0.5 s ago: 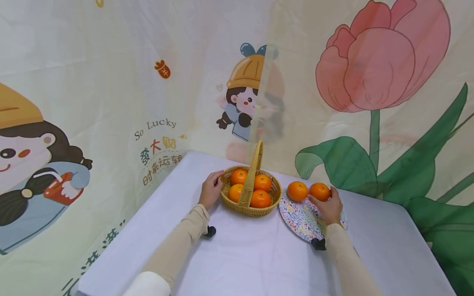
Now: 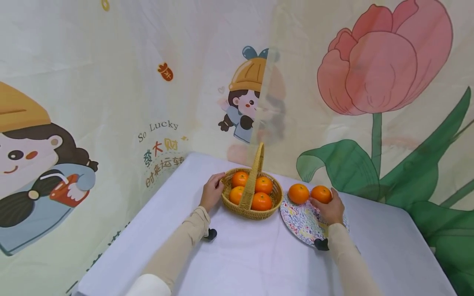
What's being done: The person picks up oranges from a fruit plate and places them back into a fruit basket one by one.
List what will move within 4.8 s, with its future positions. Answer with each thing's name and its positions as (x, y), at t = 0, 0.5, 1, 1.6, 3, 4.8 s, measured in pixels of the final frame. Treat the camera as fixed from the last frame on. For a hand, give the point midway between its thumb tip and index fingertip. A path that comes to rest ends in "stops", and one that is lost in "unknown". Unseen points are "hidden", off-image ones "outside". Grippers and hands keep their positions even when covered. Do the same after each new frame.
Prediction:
orange: (321, 196) (321, 195) (323, 195) (315, 180) (258, 179) (256, 183)
right hand: (323, 195) (321, 194) (324, 194) (314, 178) (253, 178) (267, 173)

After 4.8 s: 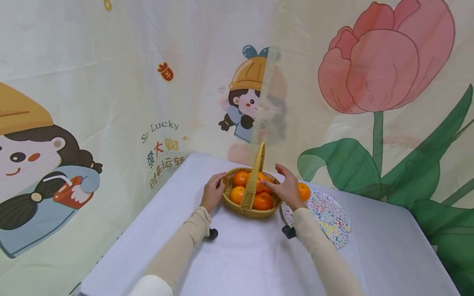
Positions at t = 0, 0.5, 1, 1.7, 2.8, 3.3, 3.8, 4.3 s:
orange: (301, 192) (301, 192) (301, 192) (300, 193) (299, 183) (286, 182) (279, 185) (277, 187)
right hand: (268, 173) (294, 174) (302, 184) (300, 189) (300, 180) (289, 178) (279, 181) (277, 183)

